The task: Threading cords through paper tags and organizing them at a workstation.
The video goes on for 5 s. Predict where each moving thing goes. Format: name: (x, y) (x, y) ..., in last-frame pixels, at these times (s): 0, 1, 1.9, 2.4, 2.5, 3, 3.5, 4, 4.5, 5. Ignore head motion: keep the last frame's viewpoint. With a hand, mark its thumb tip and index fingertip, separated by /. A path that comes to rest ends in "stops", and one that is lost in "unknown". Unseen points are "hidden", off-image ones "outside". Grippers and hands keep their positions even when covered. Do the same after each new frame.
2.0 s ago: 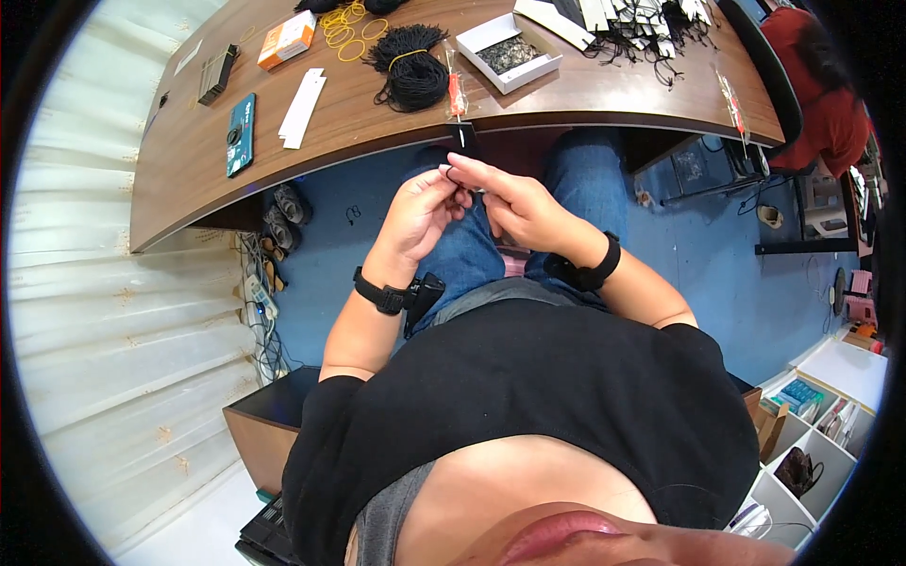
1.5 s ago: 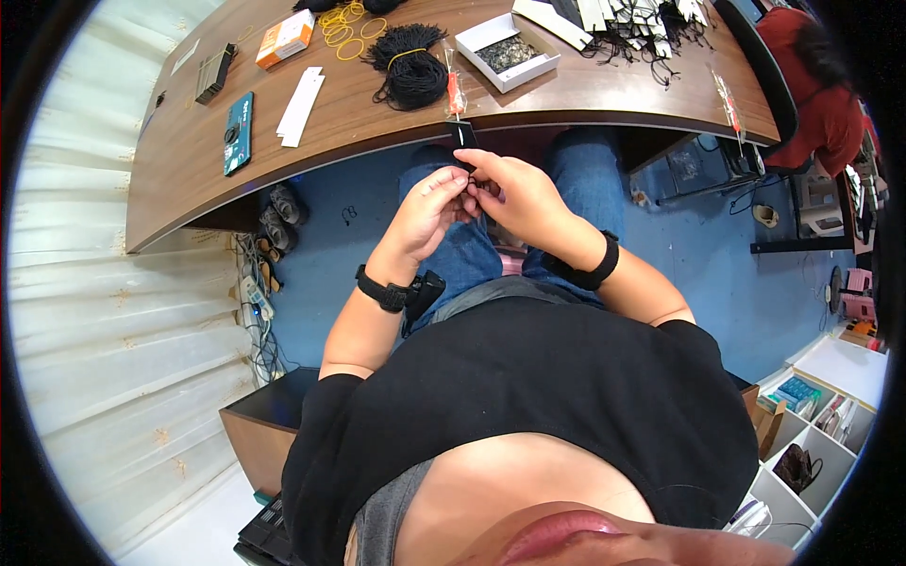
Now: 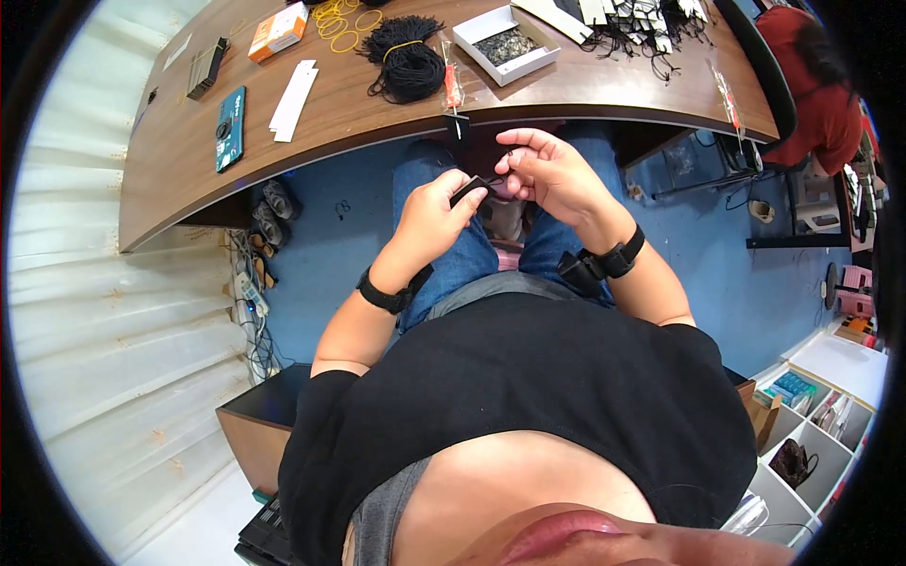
black paper tag: (467, 191) (501, 178) hidden hidden hidden hidden hidden hidden hidden hidden
grey paper tag: (297, 103) (297, 103) (385, 100) (467, 170) (465, 170) (470, 162) (457, 128) stops
black cord: hidden hidden hidden hidden hidden hidden hidden (438, 86) (444, 166) (452, 172)
left hand: (482, 195)/(472, 198) (479, 195)/(479, 170) (358, 143)/(359, 142) (456, 166)/(455, 167) (457, 157)/(456, 164) (460, 156)/(453, 158) (447, 146)/(441, 146) (422, 133)/(449, 138) (416, 131)/(439, 128) (449, 142)/(474, 142)
right hand: (514, 157)/(500, 142) (517, 180)/(507, 172) (476, 159)/(473, 132) (468, 169)/(474, 166) (464, 173)/(469, 172) (468, 163)/(472, 164) (433, 74)/(428, 57) (439, 73)/(449, 69) (482, 217)/(489, 221) (472, 165)/(473, 147)

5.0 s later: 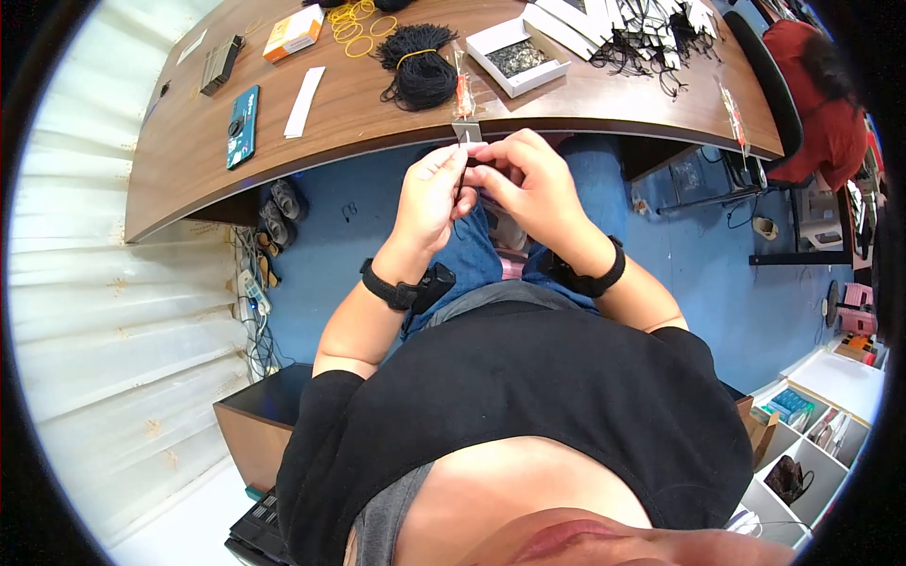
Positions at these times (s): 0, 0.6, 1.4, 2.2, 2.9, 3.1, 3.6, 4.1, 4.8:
black cord: (462, 181) (478, 162) (482, 174) (483, 169) (461, 165) (474, 157) (474, 154) (455, 149) (462, 154)
small safety pin: hidden hidden hidden hidden hidden hidden hidden (489, 99) (479, 146)
left hand: (460, 151)/(484, 153) (472, 167)/(490, 164) (484, 189)/(492, 194) (469, 184)/(473, 151) (460, 164)/(466, 164) (466, 160)/(470, 159) (470, 163)/(472, 163) (448, 156)/(449, 151) (454, 167)/(454, 161)
right hand: (482, 175)/(483, 157) (492, 157)/(492, 153) (488, 169)/(467, 174) (484, 180)/(470, 178) (514, 91)/(514, 86) (532, 70)/(534, 66) (528, 77)/(527, 70) (494, 104)/(493, 103) (490, 141)/(489, 139)

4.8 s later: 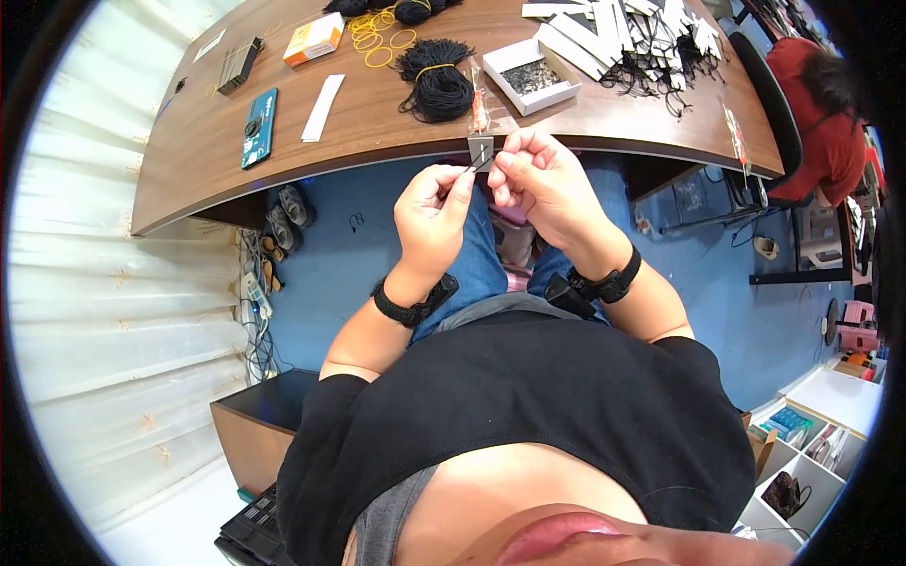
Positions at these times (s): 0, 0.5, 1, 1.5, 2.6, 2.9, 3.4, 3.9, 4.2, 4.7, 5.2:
black cord: (477, 166) (479, 175) (482, 181) (480, 183) (484, 206) (487, 209) (488, 215) (483, 200) (489, 200) (492, 189) (496, 197)
left hand: (469, 178)/(470, 172) (474, 187)/(477, 183) (479, 194)/(477, 193) (479, 192)/(474, 189) (495, 216)/(494, 209) (491, 211)/(493, 206) (498, 221)/(499, 213) (488, 209)/(487, 199) (491, 203)/(492, 200) (482, 190)/(494, 189) (490, 200)/(497, 194)
right hand: (505, 154)/(504, 152) (487, 181)/(489, 169) (497, 185)/(485, 148) (505, 187)/(507, 180) (505, 210)/(507, 202) (506, 209)/(508, 204) (508, 212)/(516, 230) (496, 218)/(502, 207) (494, 213)/(500, 203) (505, 199)/(505, 189) (512, 201)/(518, 196)

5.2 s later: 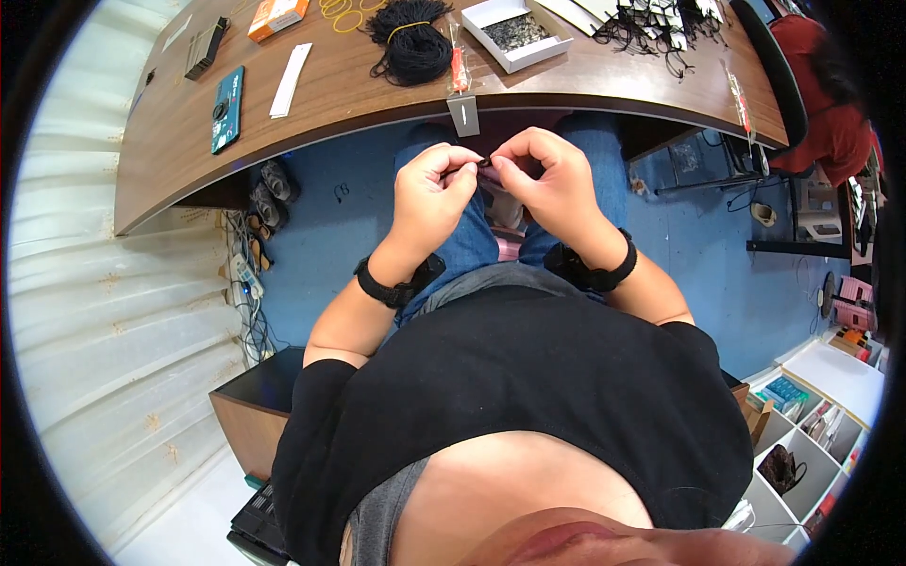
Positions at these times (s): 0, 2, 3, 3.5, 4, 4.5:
black cord: (480, 164) (468, 150) (472, 134) (467, 132) (468, 140) (470, 140)
left hand: (474, 167)/(481, 160) (450, 144)/(467, 152) (470, 140)/(475, 134) (466, 142)/(471, 139) stops
right hand: (498, 168)/(504, 162) (478, 160)/(477, 152) (472, 143)/(471, 151) (478, 117)/(474, 106) (476, 123)/(475, 111) (476, 129)/(476, 120)

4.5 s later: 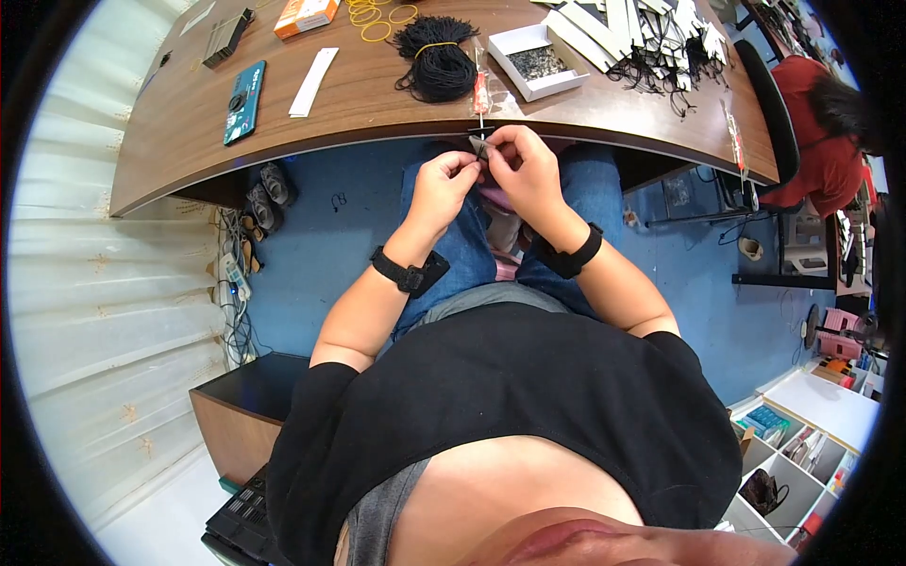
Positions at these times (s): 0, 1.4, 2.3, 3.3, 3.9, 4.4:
grey paper tag: (478, 146) (498, 156) (480, 217) (481, 198) (509, 193) hidden
black cord: (481, 161) (476, 194) (481, 186) (538, 177) hidden hidden
left hand: (479, 165)/(485, 163) (467, 185)/(472, 191) (469, 184)/(485, 187) (488, 219)/(490, 184) (503, 212)/(510, 163) (318, 104)/(297, 94)
right hand: (490, 151)/(491, 142) (536, 144)/(527, 143) (485, 193)/(481, 172) (569, 140)/(551, 142) (539, 187)/(542, 186) (630, 74)/(638, 59)

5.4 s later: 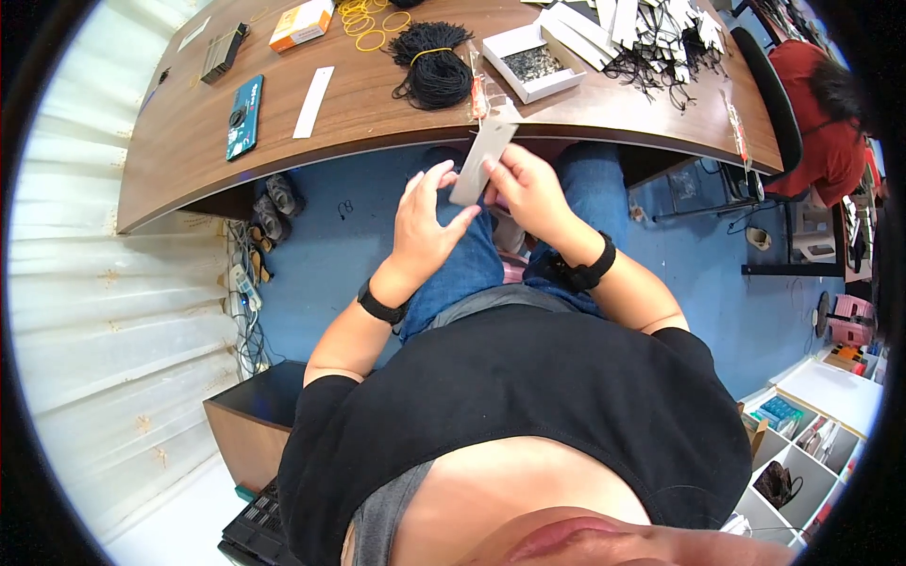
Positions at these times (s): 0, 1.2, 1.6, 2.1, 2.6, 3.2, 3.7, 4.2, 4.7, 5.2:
grey paper tag: (483, 160) (480, 140) stops
black cord: hidden (455, 89) (465, 138) (474, 184) (470, 190) (471, 182) (489, 181) (492, 246) (480, 244) (479, 237)
left hand: (469, 209)/(450, 166) (467, 149)/(470, 152) (444, 142)/(486, 146) (455, 151)/(473, 153) (444, 147)/(460, 147) (448, 148)/(468, 152) (503, 183)/(515, 198) (508, 202)/(517, 224) (506, 189)/(511, 210) (503, 184)/(511, 202)
right hand: (484, 167)/(478, 166) (458, 93)/(463, 86) (480, 174)/(486, 170) (510, 235)/(510, 230) (494, 248)/(502, 239) (505, 255)/(508, 247) (507, 174)/(503, 174) (509, 192)/(504, 194) (504, 177)/(494, 169) (504, 171)/(499, 172)

